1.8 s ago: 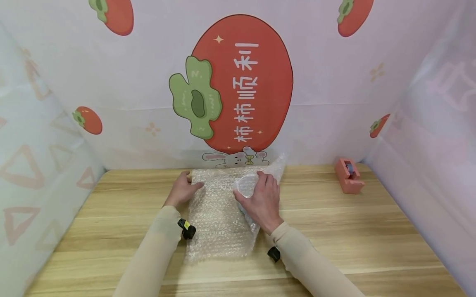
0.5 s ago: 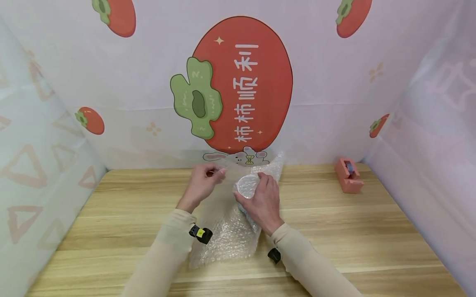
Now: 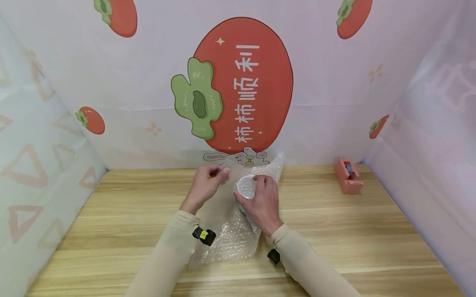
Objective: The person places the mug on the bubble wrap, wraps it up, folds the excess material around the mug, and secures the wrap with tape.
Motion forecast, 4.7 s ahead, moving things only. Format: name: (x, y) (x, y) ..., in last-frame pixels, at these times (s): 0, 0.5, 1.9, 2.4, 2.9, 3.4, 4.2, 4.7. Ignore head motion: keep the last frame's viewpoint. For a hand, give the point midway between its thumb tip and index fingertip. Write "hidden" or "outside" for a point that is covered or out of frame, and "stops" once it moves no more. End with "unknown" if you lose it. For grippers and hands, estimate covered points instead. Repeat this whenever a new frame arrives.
clear bubble wrap sheet: (233, 211) (233, 212) (239, 213) (241, 213) (245, 213) (253, 212) stops
left hand: (226, 172) (225, 172) (240, 178) (242, 180) (247, 186) (256, 192) (258, 195) (247, 187)
right hand: (241, 187) (241, 188) (246, 186) (246, 189) (249, 192) (262, 192) (262, 195) (262, 196)

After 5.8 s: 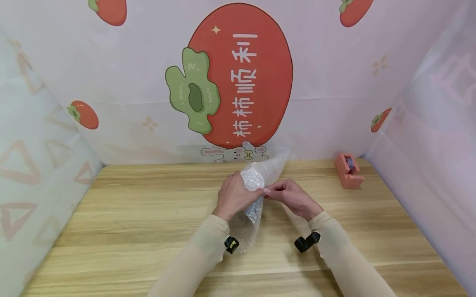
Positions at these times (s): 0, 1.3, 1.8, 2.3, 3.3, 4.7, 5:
left hand: (250, 183) (252, 181) (253, 182) (255, 182) (257, 189) stops
right hand: (260, 194) (262, 184) (260, 184) (260, 186) (284, 192) (289, 182) (277, 179)

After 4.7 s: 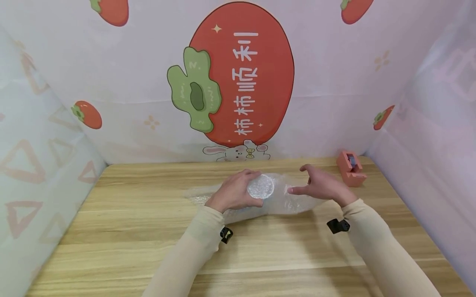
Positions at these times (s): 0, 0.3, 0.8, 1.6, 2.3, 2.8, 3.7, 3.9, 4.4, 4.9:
right hand: (291, 181) (278, 177) (274, 186) (276, 192) (275, 186) (281, 186) (276, 179) (278, 179) (279, 176) (282, 180)

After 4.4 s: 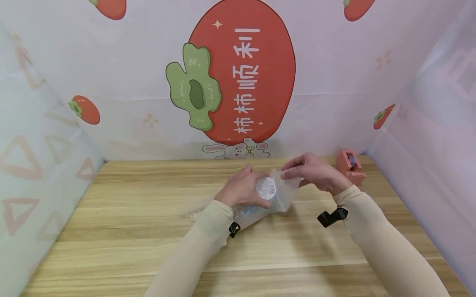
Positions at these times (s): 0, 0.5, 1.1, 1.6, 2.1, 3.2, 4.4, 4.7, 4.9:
clear bubble wrap sheet: (263, 202) (263, 205) (263, 207) (261, 209) (259, 210) (264, 217) (260, 225) stops
right hand: (280, 176) (282, 179) (278, 177) (271, 182) (273, 188) (280, 194) (272, 197) stops

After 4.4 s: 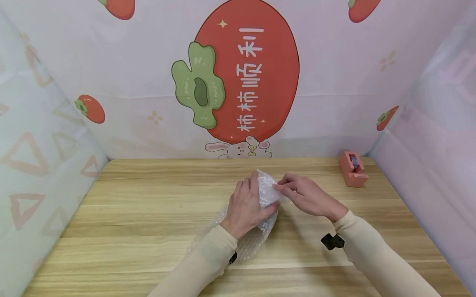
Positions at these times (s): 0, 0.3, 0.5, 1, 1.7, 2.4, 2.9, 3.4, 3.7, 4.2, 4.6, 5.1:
clear bubble wrap sheet: (261, 219) (261, 219) (261, 219) (260, 222) (255, 222) (254, 225) (254, 227) stops
left hand: (264, 188) (264, 189) (264, 189) (265, 191) (261, 190) (259, 193) (258, 193) (259, 191) (259, 193) (258, 192) (256, 195) (246, 197)
right hand: (273, 192) (270, 192) (269, 192) (269, 194) (269, 192) (277, 197) (273, 197) (272, 196) (271, 200) stops

